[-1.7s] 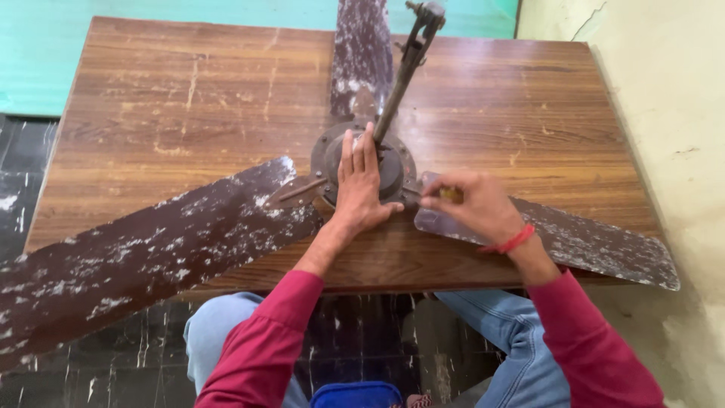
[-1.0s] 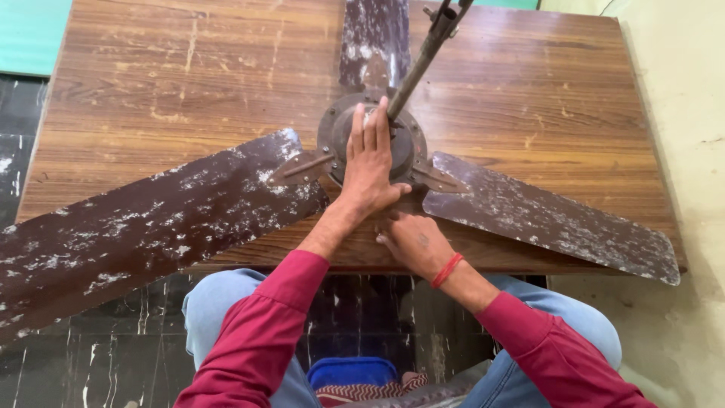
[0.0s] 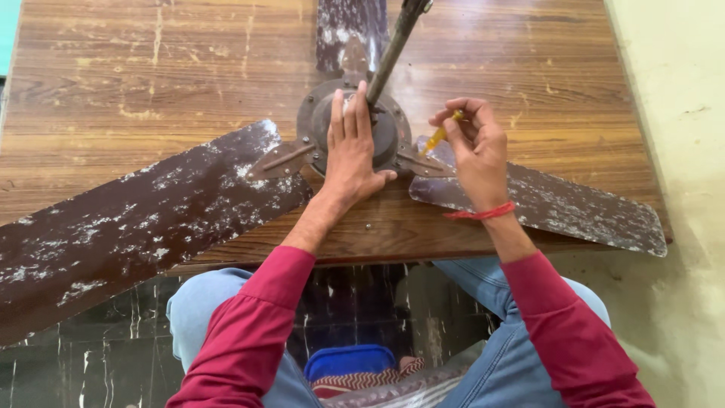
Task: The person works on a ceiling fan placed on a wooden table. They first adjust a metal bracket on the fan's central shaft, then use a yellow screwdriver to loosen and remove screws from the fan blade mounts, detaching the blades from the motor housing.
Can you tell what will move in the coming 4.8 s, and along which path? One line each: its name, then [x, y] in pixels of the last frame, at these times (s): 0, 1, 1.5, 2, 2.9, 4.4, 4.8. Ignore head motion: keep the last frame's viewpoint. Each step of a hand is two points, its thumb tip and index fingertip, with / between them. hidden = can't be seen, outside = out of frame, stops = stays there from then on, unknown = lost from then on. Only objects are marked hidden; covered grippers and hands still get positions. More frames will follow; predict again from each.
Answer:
yellow screwdriver: [438, 135] [421, 139] [423, 141] [412, 146] [411, 148] [413, 144] [415, 136]
right hand: [447, 122]/[447, 107] [428, 128]/[430, 116] [426, 128]/[433, 113] [412, 138]/[410, 119] [418, 142]/[410, 129] [419, 131]/[420, 117] [427, 127]/[424, 112]

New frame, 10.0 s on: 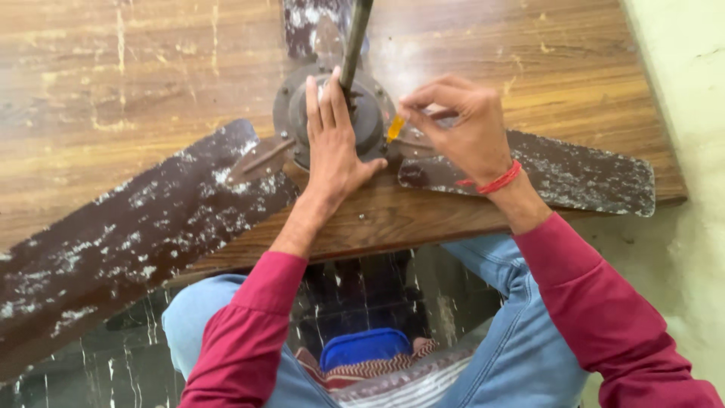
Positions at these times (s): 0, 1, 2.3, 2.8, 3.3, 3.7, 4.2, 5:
left hand: [386, 162]/[330, 75] [377, 142]/[335, 79] stops

